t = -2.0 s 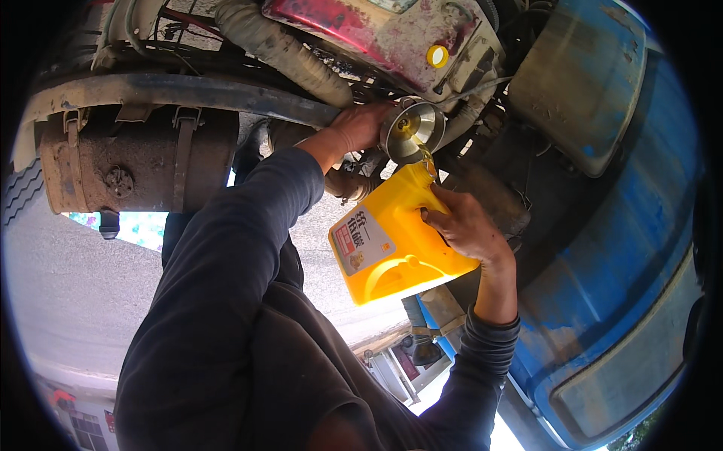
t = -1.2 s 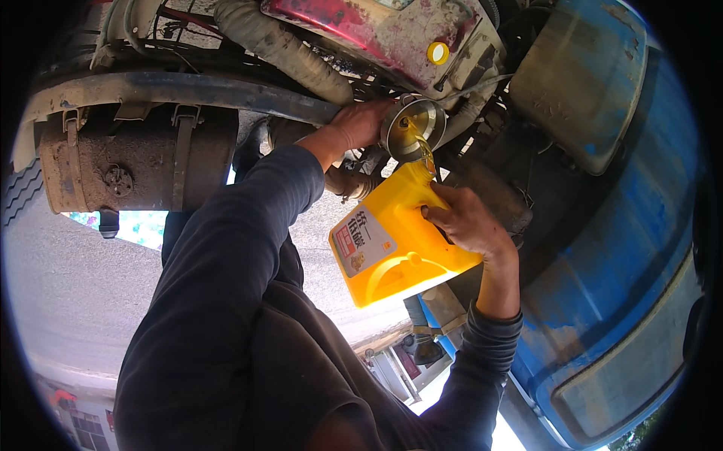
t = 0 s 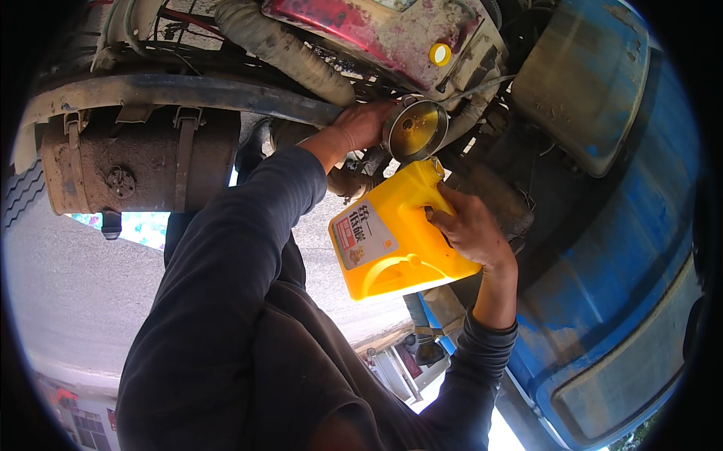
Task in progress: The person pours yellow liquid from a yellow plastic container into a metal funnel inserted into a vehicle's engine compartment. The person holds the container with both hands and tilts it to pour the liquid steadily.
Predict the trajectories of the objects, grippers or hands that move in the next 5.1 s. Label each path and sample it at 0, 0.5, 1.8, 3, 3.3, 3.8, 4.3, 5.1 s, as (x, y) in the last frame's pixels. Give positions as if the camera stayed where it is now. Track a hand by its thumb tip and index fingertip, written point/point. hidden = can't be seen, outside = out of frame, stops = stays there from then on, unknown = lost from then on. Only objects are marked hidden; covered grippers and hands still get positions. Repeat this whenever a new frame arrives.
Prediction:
right hand: (436, 215)/(430, 199) (445, 244)/(454, 217) (427, 261)/(452, 244) (429, 263)/(446, 250) (427, 263)/(456, 249) (424, 262)/(449, 250) (418, 262)/(437, 257) (419, 262)/(437, 258)

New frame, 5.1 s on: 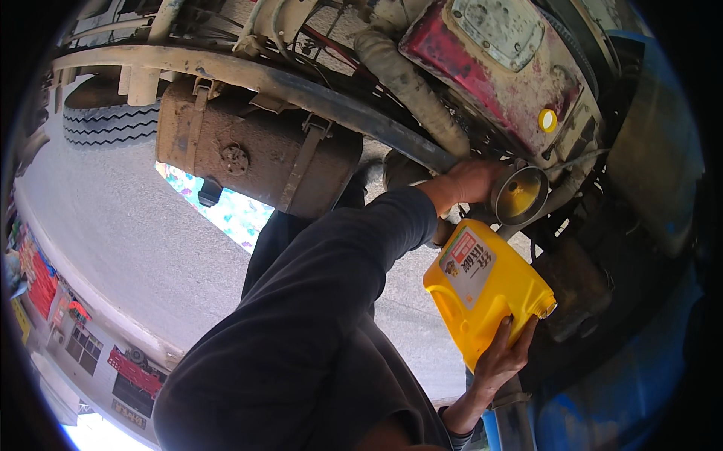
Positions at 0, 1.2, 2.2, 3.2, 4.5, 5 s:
right hand: (494, 321)/(513, 317) (496, 321)/(516, 316) (503, 319)/(535, 310) (503, 328)/(522, 316) (508, 326)/(517, 313) (510, 325)/(531, 313)

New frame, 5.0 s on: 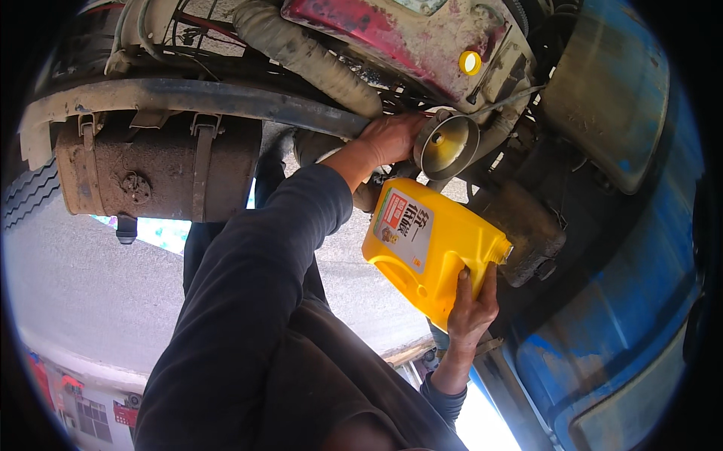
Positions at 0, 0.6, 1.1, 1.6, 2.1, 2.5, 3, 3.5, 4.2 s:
right hand: (464, 278)/(484, 260) (459, 279)/(470, 263) (460, 280)/(468, 266) (461, 276)/(484, 259) (463, 275)/(489, 259) stops

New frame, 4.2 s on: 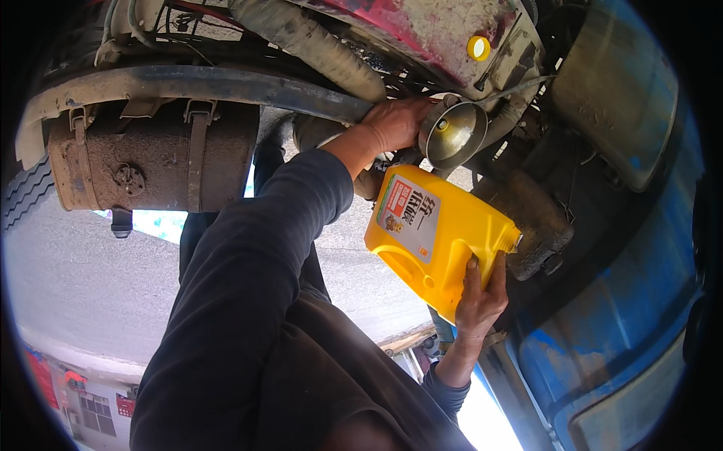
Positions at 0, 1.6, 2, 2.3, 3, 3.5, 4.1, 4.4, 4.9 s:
yellow plastic oil jug: (438, 236) (438, 237) (438, 236) (438, 237) (438, 236) (439, 236) (438, 239) (444, 252) (428, 263)
right hand: (474, 265)/(498, 248) (472, 265)/(497, 246) (476, 262)/(498, 246) (476, 262)/(497, 246) (469, 264)/(502, 245) (471, 263)/(501, 245) (477, 260)/(496, 241) (483, 268)/(503, 250) (474, 255)/(478, 229)

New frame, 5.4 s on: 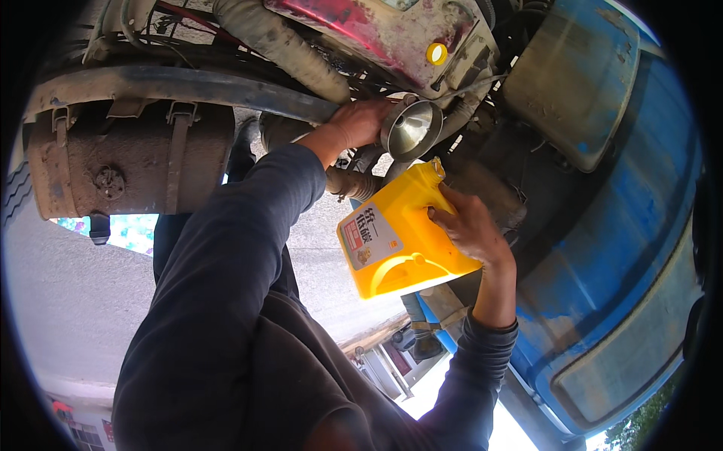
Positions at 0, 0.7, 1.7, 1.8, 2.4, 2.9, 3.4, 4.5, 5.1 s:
right hand: (434, 212)/(435, 199) (437, 209)/(435, 201) (431, 212)/(425, 199) (431, 212)/(425, 199) (432, 210)/(429, 206) (432, 209)/(429, 202) (438, 217)/(438, 202) (430, 255)/(451, 234) (423, 255)/(444, 240)

